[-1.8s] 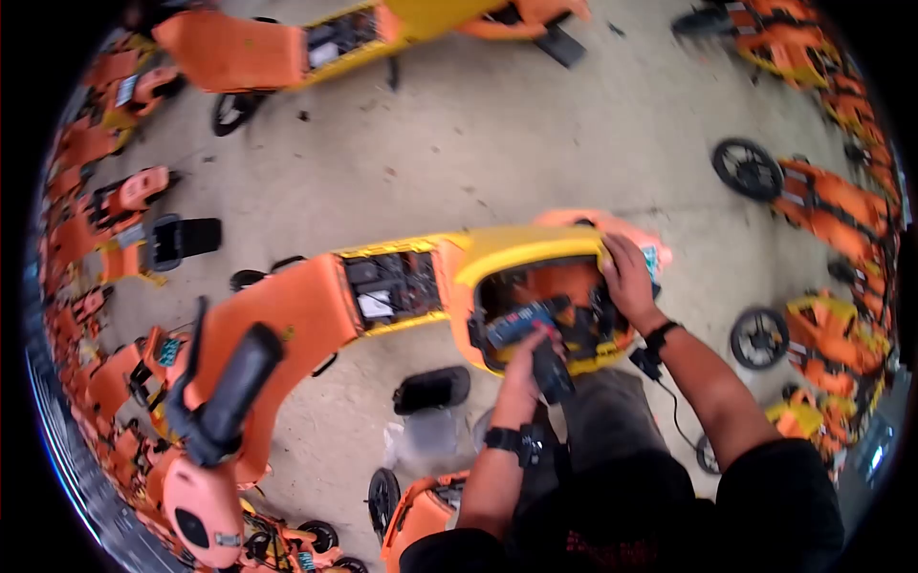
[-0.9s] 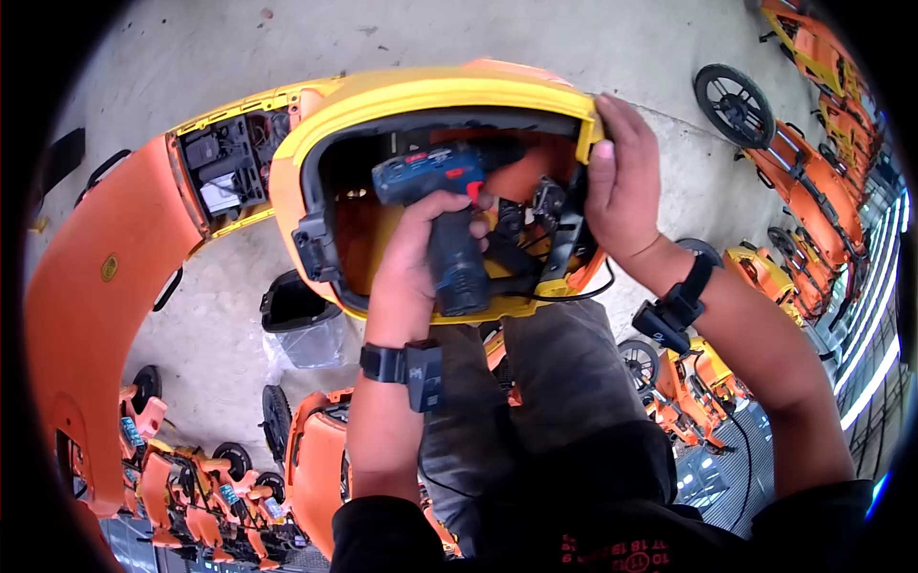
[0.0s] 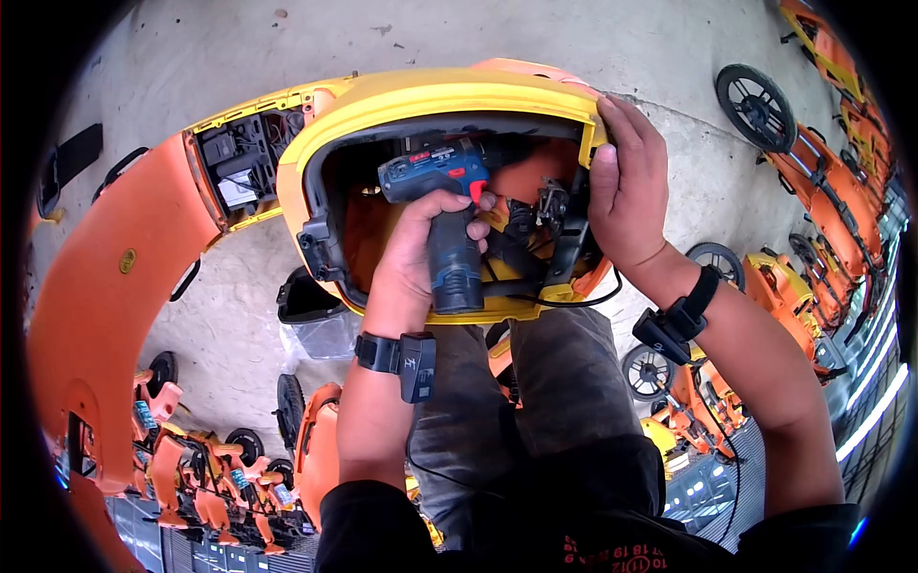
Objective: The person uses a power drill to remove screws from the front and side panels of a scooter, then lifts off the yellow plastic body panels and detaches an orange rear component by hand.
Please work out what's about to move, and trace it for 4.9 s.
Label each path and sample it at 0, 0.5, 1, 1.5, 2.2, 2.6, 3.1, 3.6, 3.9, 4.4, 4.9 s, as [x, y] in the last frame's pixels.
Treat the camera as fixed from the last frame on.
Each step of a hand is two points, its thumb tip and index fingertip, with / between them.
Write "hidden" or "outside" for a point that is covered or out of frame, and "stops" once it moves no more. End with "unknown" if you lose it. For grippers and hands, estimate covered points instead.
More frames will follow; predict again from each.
blue cordless power drill: [448, 192] [444, 192] [446, 188] [443, 184] [439, 182] [440, 177] [435, 177] [432, 179] [435, 181] [437, 188] [417, 227]
left hand: [461, 194]/[480, 184] [459, 194]/[477, 182] [459, 194]/[480, 185] [458, 193]/[477, 182] [457, 195]/[481, 182] [455, 187]/[490, 171] [453, 191]/[468, 188] [448, 193]/[467, 191] [447, 196]/[468, 192] [448, 199]/[473, 193] [443, 270]/[460, 241]

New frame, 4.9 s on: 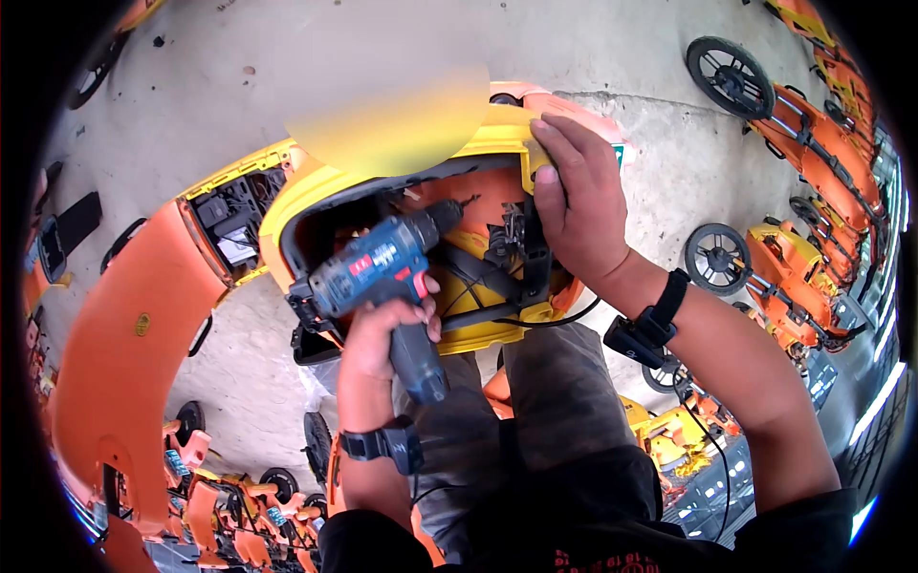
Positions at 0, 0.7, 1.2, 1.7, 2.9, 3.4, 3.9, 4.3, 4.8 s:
blue cordless power drill: [387, 275] [398, 433] [413, 285] [425, 275] [428, 269] [427, 272] [420, 275] stops
left hand: [415, 312]/[430, 281] [431, 481]/[440, 432] [434, 274]/[448, 279] [440, 258]/[460, 262] [443, 259]/[463, 263] [442, 257]/[461, 261] [434, 259]/[454, 266] [426, 256]/[439, 263] [433, 255]/[454, 264]
right hand: [545, 167]/[542, 123] [581, 295]/[556, 290] [573, 147]/[559, 121] [575, 153]/[562, 125] [581, 153]/[568, 127] [580, 147]/[566, 124] [586, 145]/[570, 120] stops

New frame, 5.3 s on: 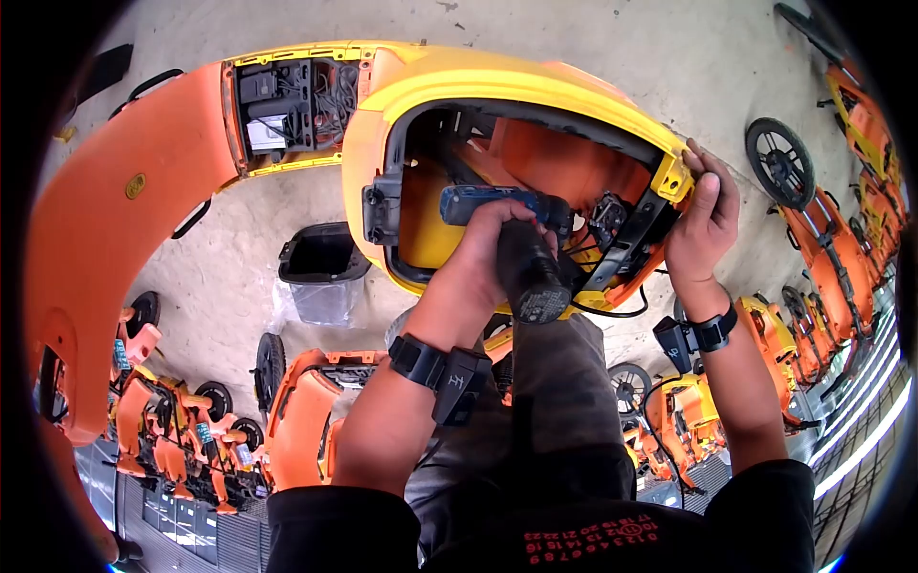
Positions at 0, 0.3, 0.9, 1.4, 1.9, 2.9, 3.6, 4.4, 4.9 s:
blue cordless power drill: [509, 223] [510, 223] [504, 219] [500, 211] [502, 201] [505, 245] outside [323, 542] [412, 475]
left hand: [528, 202]/[534, 215] [526, 200]/[530, 211] [516, 197]/[525, 211] [513, 194]/[520, 206] [516, 195]/[527, 208] [533, 289]/[537, 276] outside [339, 545]/[344, 541] [421, 479]/[422, 472]
right hand: [711, 175]/[700, 150] [709, 175]/[701, 152] [710, 175]/[703, 150] [712, 179]/[705, 154] [713, 181]/[704, 154] [699, 177]/[702, 155] outside [397, 480]/[400, 481] [261, 243]/[284, 231]

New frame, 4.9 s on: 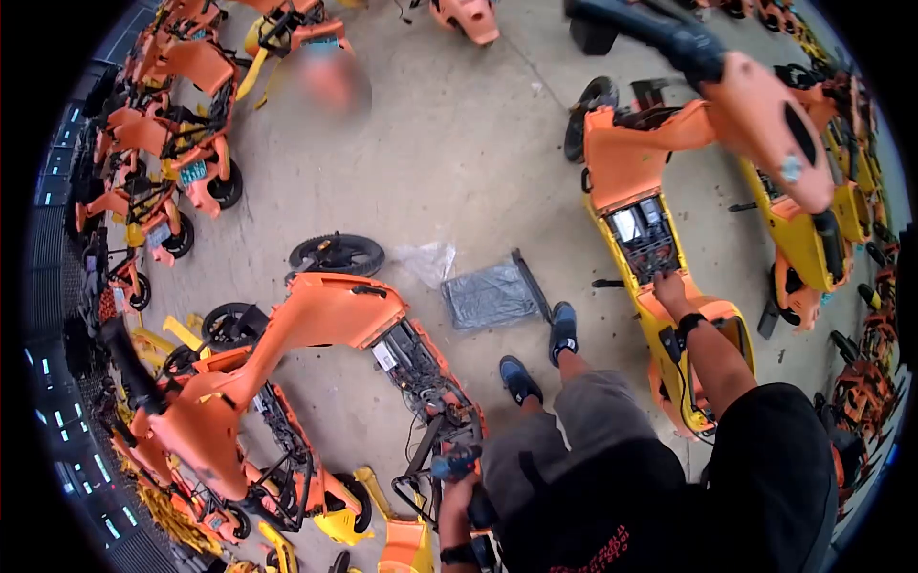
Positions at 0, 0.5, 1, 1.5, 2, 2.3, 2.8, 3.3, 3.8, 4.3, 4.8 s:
blue cordless power drill: [459, 466] [490, 476] [457, 438] [472, 445] [535, 443] [604, 436] [652, 449] [642, 439] [632, 457] [659, 532] [638, 566]
black plastic seat storage bin: [495, 294] [493, 297] [526, 313] [578, 354] [562, 361] stops
left hand: [475, 474]/[475, 470] [504, 484]/[500, 477] [471, 452]/[467, 444] [482, 457]/[476, 443] [540, 461]/[537, 446] [601, 452]/[602, 443] [637, 437]/[634, 431] [666, 426]/[659, 425] [666, 406]/[658, 400] [648, 471]/[639, 474] [651, 436]/[646, 436]
right hand: [653, 267]/[653, 277] [526, 289]/[528, 293] [537, 331]/[539, 326] [560, 380]/[565, 372] [561, 398]/[563, 393] [635, 434]/[623, 416] [647, 451]/[662, 441] [643, 443]/[646, 436] [635, 457]/[634, 451] [653, 539]/[658, 526] [633, 567]/[626, 568]

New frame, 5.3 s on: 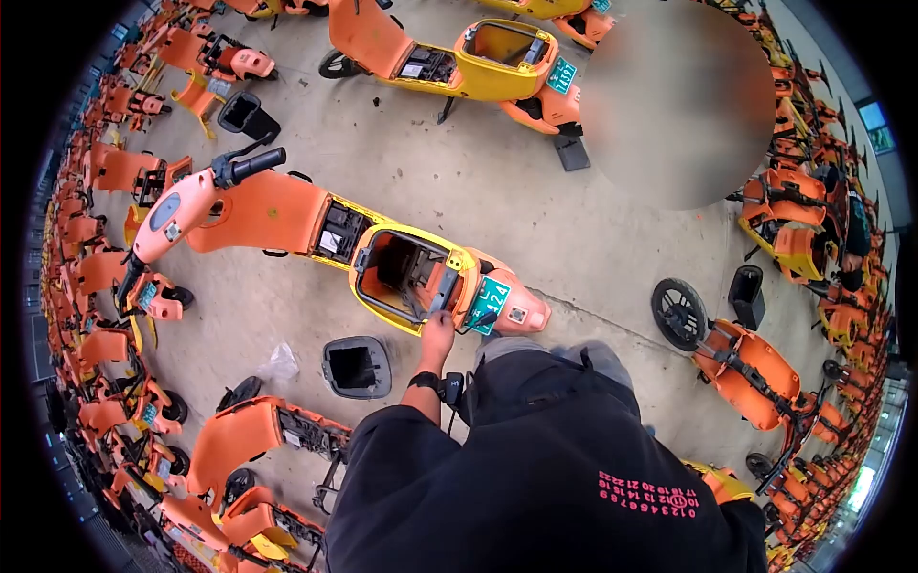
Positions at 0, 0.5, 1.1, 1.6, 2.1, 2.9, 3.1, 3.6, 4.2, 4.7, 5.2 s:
blue cordless power drill: [612, 360] [630, 211] [508, 213] [506, 220] [507, 222] [505, 222] [503, 221] [500, 219] [492, 217] [497, 225] [507, 207]
left hand: [446, 313]/[447, 315] [431, 257]/[428, 265] [429, 259]/[440, 269] [429, 259]/[440, 266] [430, 260]/[439, 268] [482, 250]/[477, 254] [493, 248]/[491, 252] [469, 253]/[469, 249] [471, 258]/[471, 253] [471, 261]/[473, 254] [487, 250]/[490, 245]
right hand: [628, 445]/[626, 444] [627, 225]/[624, 222] [506, 218]/[505, 224] [505, 226]/[503, 229] [506, 227]/[505, 232] [505, 227]/[506, 230] [504, 225]/[504, 229] [503, 226]/[504, 228] [497, 223]/[499, 224] [499, 228]/[499, 232] [509, 210]/[511, 214]

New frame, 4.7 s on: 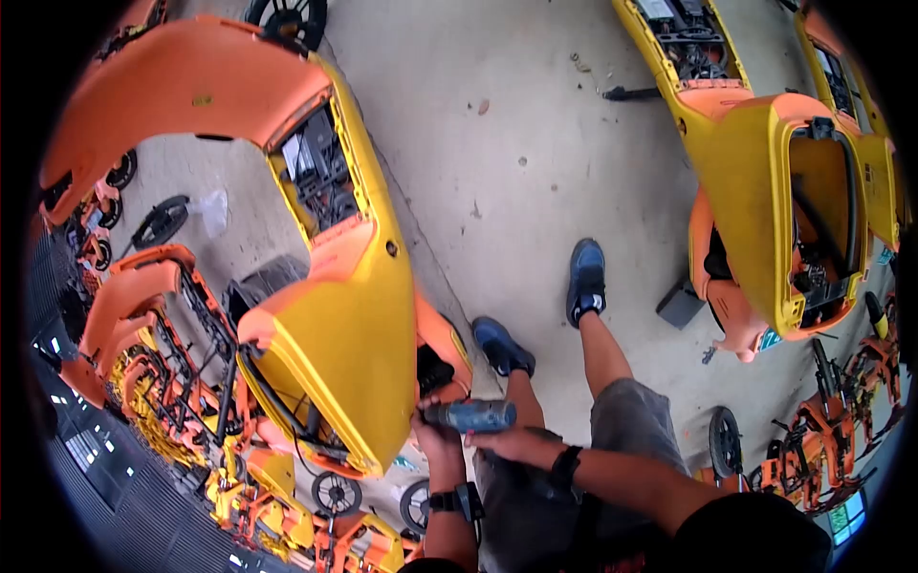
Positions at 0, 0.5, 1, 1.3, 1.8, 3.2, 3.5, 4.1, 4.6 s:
blue cordless power drill: [475, 418] [511, 414] [573, 303] [456, 213] [359, 213] [337, 229] [342, 216] [337, 221] [337, 186]
left hand: [414, 404]/[423, 401] [445, 403]/[455, 401] [438, 304]/[444, 299] [412, 254]/[418, 243] [350, 233]/[352, 231] [363, 226]/[360, 219] [360, 225]/[357, 214] [335, 236]/[341, 220] [354, 221]/[354, 219]
right hand: [468, 435]/[466, 430] [503, 431]/[502, 432] [556, 323]/[551, 311] [454, 239]/[455, 239] [373, 233]/[349, 218] [345, 230]/[321, 225] [352, 218]/[328, 217] [344, 219]/[321, 214] [349, 185]/[318, 181]

